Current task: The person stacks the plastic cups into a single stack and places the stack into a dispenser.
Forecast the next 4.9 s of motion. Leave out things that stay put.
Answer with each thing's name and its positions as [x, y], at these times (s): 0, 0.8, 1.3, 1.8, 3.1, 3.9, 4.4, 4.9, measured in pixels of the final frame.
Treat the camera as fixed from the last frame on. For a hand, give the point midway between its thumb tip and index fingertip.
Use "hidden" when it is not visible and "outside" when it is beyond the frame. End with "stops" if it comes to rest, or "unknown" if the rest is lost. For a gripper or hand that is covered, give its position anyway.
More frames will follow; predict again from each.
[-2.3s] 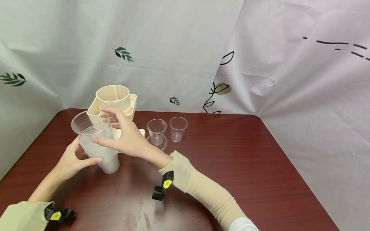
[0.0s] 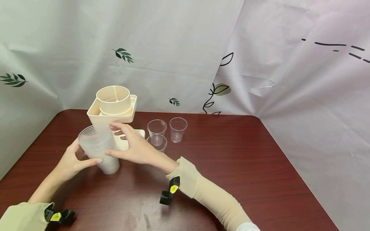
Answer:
clear plastic cup: [177, 130] [177, 130] [177, 130] [177, 130] [178, 129] [179, 128] [177, 124] [175, 119]
right hand: [103, 138] [133, 129] [150, 126] [167, 125] [175, 126] [176, 124] [175, 118] [171, 113]

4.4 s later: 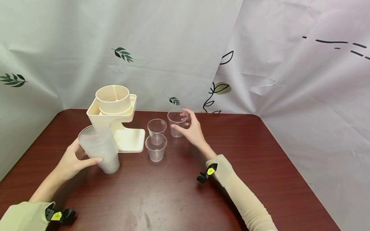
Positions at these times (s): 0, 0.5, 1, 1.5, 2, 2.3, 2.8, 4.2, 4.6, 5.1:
clear plastic cup: [177, 123] [174, 118] [164, 116] [147, 116] [132, 113] [124, 114] [107, 114] [91, 131] [92, 134] [93, 138]
right hand: [175, 118] [171, 112] [160, 110] [144, 109] [129, 106] [122, 105] [106, 108] [90, 124] [89, 128] [91, 131]

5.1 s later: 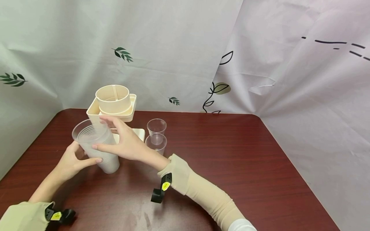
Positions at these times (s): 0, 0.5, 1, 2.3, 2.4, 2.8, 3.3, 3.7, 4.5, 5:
right hand: [91, 131] [94, 135] [96, 137] [150, 128] [155, 127] [164, 133] [161, 143] [158, 145] [154, 146] [153, 139]

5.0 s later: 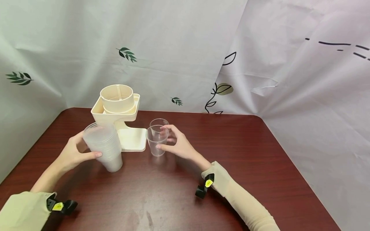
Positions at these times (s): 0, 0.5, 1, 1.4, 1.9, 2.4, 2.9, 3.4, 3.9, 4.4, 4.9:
clear plastic cup: [157, 141] [151, 131] [144, 120] [129, 113] [110, 109] [96, 115] [94, 125] [98, 133] [100, 137] [100, 138] hidden
right hand: [156, 138] [150, 127] [142, 114] [129, 105] [112, 102] [98, 109] [94, 118] [97, 125] [99, 131] [102, 135] [113, 133]

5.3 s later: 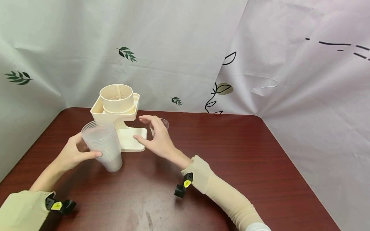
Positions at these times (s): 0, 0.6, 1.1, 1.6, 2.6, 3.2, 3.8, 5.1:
clear plastic cup: [160, 128] [160, 128] [160, 128] [158, 131] [158, 127] [157, 118] [144, 109] [98, 121]
right hand: [132, 127] [153, 121] [157, 125] [156, 126] [156, 121] [155, 112] [141, 103] [99, 117]

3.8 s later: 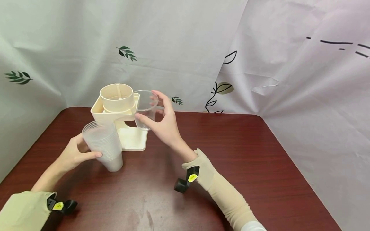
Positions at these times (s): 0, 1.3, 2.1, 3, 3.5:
stack of clear plastic cups: [103, 146] [106, 148] [105, 145] [108, 137] [106, 120]
clear plastic cup: [144, 110] [99, 120] [102, 136] hidden hidden
left hand: [97, 143] [98, 144] [99, 148] [97, 145] [95, 131]
right hand: [141, 102] [99, 117] [103, 132] [112, 138] [113, 122]

